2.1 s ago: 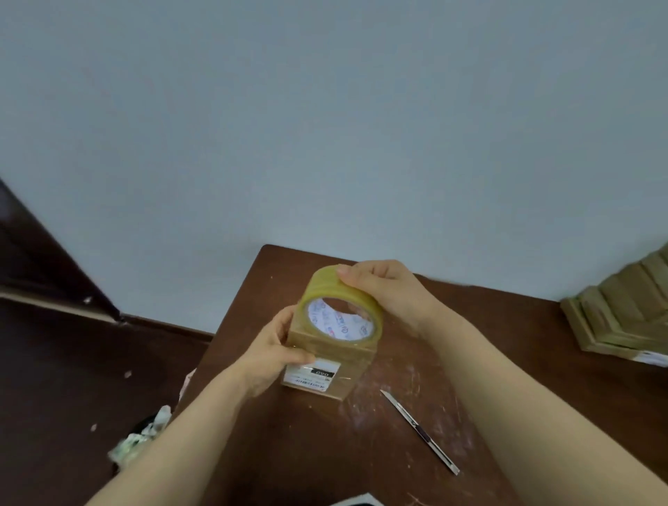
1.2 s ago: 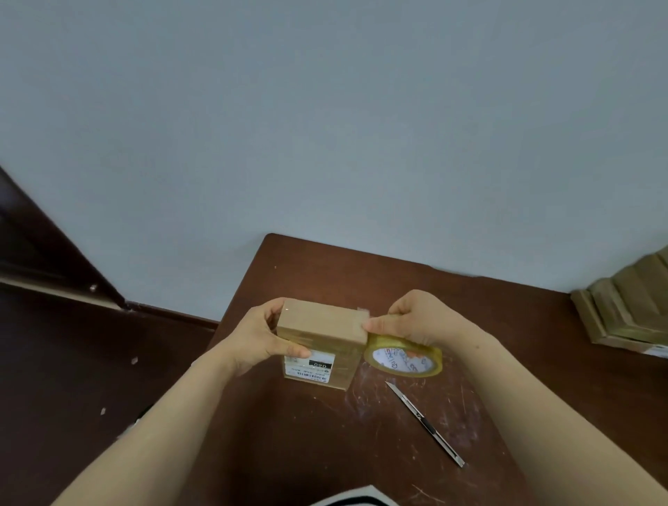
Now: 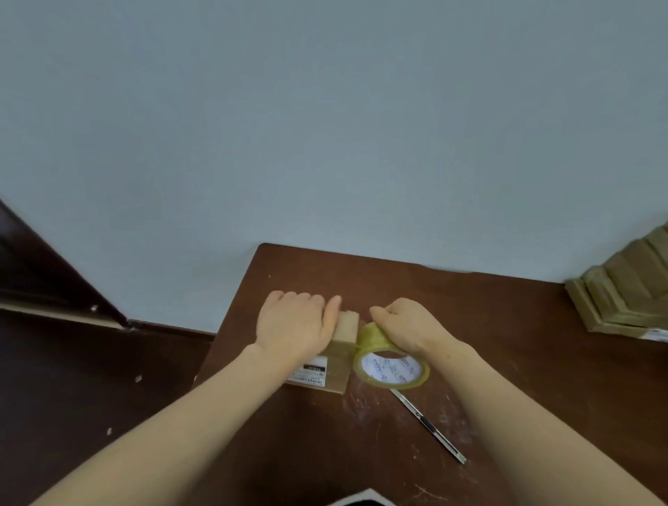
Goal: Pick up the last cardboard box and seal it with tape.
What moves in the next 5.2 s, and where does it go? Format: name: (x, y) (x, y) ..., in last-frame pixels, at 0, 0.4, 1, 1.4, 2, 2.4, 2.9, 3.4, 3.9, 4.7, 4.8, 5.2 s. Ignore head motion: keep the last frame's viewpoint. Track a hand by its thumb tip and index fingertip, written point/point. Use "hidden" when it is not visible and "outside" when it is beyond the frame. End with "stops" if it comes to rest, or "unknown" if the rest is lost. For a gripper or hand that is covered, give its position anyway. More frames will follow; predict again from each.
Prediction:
small cardboard box with shipping label: (326, 353) (320, 351) (344, 328) (329, 373) (330, 372) (333, 373) (336, 369) (325, 372) (337, 371) (324, 374) (321, 366) (342, 357)
roll of yellowish clear packing tape: (391, 362) (388, 365) (391, 318) (298, 348) (436, 354) (438, 373) (427, 386) (427, 389) (426, 391) (422, 392) (420, 388) (426, 316)
left hand: (336, 297)/(320, 317) (305, 301)/(299, 323) (339, 339)/(347, 293) (293, 386)/(295, 348) (284, 387)/(290, 344) (286, 388)/(293, 345) (352, 350)/(343, 336) (379, 346)/(368, 358) (347, 333)/(342, 346) (375, 356)/(372, 341) (372, 385)/(373, 337) (355, 357)/(356, 316)
right hand: (372, 310)/(391, 332) (371, 313)/(389, 333) (393, 276)/(395, 300) (270, 306)/(301, 333) (384, 338)/(430, 338) (390, 355)/(431, 359) (389, 361)/(423, 371) (389, 363)/(422, 373) (391, 361)/(420, 378) (384, 362)/(416, 375) (382, 363)/(416, 375) (399, 287)/(410, 300)

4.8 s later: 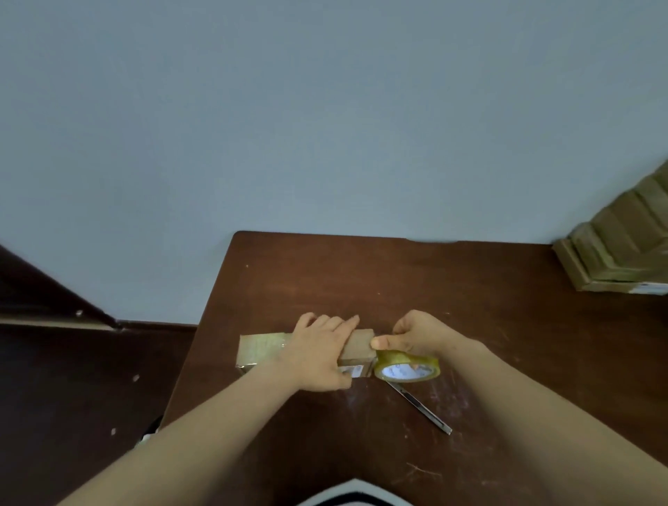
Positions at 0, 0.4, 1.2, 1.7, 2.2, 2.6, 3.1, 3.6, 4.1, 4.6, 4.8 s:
small cardboard box with shipping label: (305, 355) (320, 347) (304, 359) (278, 360) (287, 358) (285, 361) (299, 368) (298, 371) (300, 344) (302, 354) (299, 339)
roll of yellowish clear packing tape: (407, 367) (404, 298) (327, 291) (355, 318) (385, 346) (371, 367) (368, 375) (343, 399) (310, 395) (280, 404) (285, 406)
silver utility knife: (416, 404) (416, 404) (416, 404) (416, 404) (416, 404) (416, 404) (416, 404) (416, 404) (416, 404) (423, 360) (381, 298)
left hand: (358, 369)/(357, 319) (334, 345)/(333, 301) (307, 337)/(301, 291) (276, 354)/(271, 304) (281, 355)/(280, 306) (273, 360)/(273, 311) (305, 295)/(295, 306) (337, 288)/(296, 258) (301, 290)/(277, 242) (312, 296)/(302, 244) (294, 286)/(272, 237)
right hand: (366, 346)/(403, 354) (371, 269)/(387, 281) (272, 248)/(305, 268) (288, 288)/(325, 292) (313, 311)/(375, 313) (304, 329)/(358, 338) (308, 304)/(355, 338) (337, 350)/(330, 364) (381, 353)/(379, 355) (430, 381)/(426, 377) (363, 320)/(364, 315)

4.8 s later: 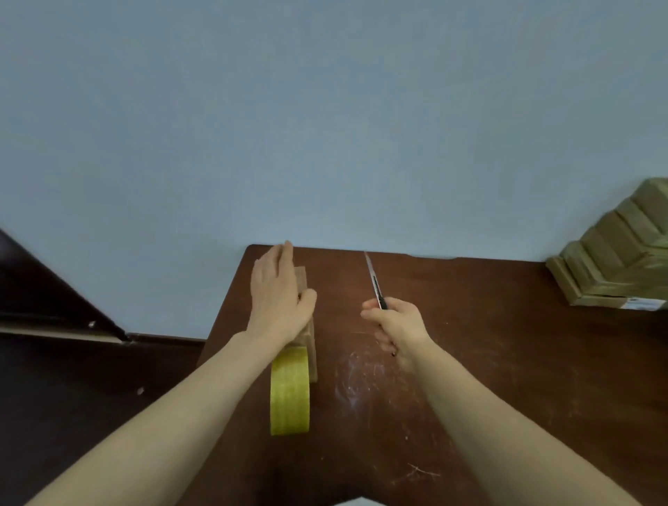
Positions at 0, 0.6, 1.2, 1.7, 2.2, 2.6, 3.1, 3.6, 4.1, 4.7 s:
small cardboard box with shipping label: (305, 330) (303, 307) (290, 327) (289, 315) (300, 318) (300, 318) (300, 318) (308, 309) (307, 314) (297, 320)
roll of yellowish clear packing tape: (290, 390) (262, 373) (258, 392) (263, 392) (266, 395) (263, 396) (264, 397) (266, 399) (224, 451) (232, 393)
silver utility knife: (379, 293) (301, 249) (263, 265) (250, 243) (280, 339) (273, 352) (368, 404) (377, 438) stops
left hand: (301, 282)/(284, 239) (288, 298)/(270, 297) (274, 350)/(253, 332) (267, 341)/(269, 351) (269, 344)/(271, 352) (266, 340)/(271, 353) (270, 344)/(273, 354) (273, 338)/(275, 355) (249, 398)/(256, 408) (234, 343)/(238, 356)
right hand: (363, 316)/(364, 312) (308, 264)/(309, 261) (278, 271)/(294, 266) (274, 251)/(276, 250) (308, 345)/(320, 353) (316, 364)/(316, 363) (375, 417)/(385, 415) (262, 326)/(269, 302) (268, 330)/(279, 319) (268, 335)/(279, 327)

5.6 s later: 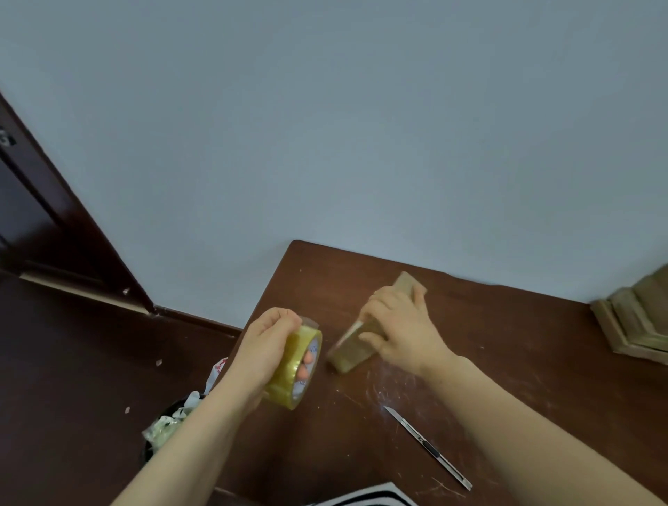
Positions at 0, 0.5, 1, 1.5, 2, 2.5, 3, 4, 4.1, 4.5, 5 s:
small cardboard box with shipping label: (374, 323) (417, 338) (417, 338) (417, 338) (417, 338) (417, 338) (417, 338) (417, 338) (417, 338) (414, 331) (409, 329)
roll of yellowish clear packing tape: (293, 365) (350, 335) (377, 318) (380, 326) (385, 320) (392, 315) (392, 320) (502, 338) (521, 364) (521, 387) (529, 396)
left hand: (297, 323)/(306, 327) (347, 317)/(358, 301) (388, 297)/(379, 271) (382, 281)/(383, 287) (376, 271)/(387, 282) (382, 266)/(393, 279) (398, 276)/(397, 272) (412, 295)/(411, 270) (406, 305)/(403, 279) (381, 310)/(376, 297) (377, 291)/(359, 281)
right hand: (363, 334)/(363, 319) (385, 289)/(376, 295) (392, 280)/(388, 287) (396, 271)/(387, 265) (393, 284)/(389, 272) (394, 273)/(391, 264) (397, 272)/(393, 276) (496, 345)/(499, 352) (512, 371)/(508, 364) (499, 379)/(520, 360) (471, 315)/(472, 316)

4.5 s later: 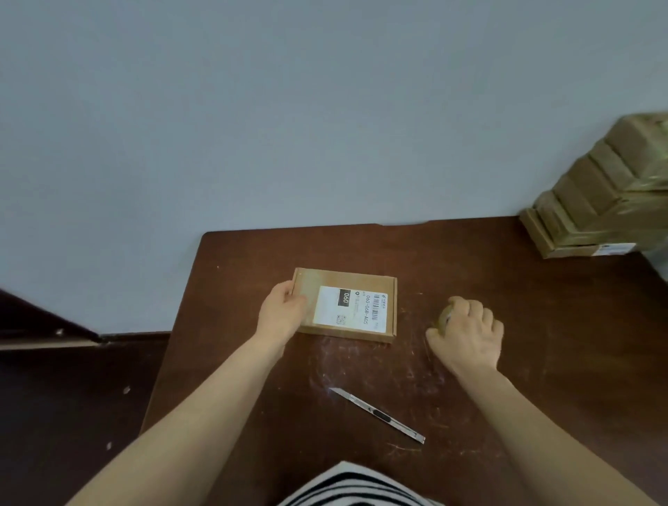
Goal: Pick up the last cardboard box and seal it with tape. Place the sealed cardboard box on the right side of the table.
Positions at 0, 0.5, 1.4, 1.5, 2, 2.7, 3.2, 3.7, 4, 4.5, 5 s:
small cardboard box with shipping label: (344, 305) (343, 300) (332, 309) (334, 311) (346, 311) (334, 307) (512, 224) outside outside outside outside
left hand: (299, 297)/(295, 282) (294, 275)/(277, 267) (382, 280)/(371, 295) (365, 285)/(354, 288) (307, 285)/(303, 294) (281, 292)/(300, 290) (426, 237)/(436, 228) outside/(667, 143) outside outside/(653, 136) (481, 261)/(455, 245)
right hand: (435, 329)/(453, 303) (397, 271)/(401, 269) (398, 279)/(387, 291) (397, 282)/(385, 293) (386, 280)/(384, 284) (399, 264)/(390, 291) (538, 250)/(544, 217) outside outside outside (572, 289)/(559, 275)

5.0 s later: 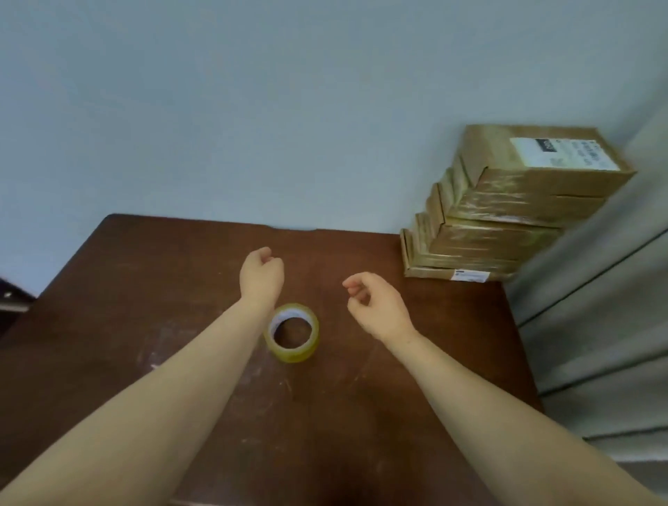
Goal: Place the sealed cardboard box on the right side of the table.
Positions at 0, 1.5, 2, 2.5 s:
roll of yellowish clear packing tape: (292, 332) (338, 280) stops
silver utility knife: hidden (273, 307) (289, 274) (285, 281)
left hand: (274, 264)/(266, 248) (277, 325)/(267, 313) (295, 311)/(291, 300) (287, 310)/(286, 301)
right hand: (351, 300)/(342, 285) (327, 292)/(323, 274) (282, 276)/(288, 270) (288, 292)/(280, 275)

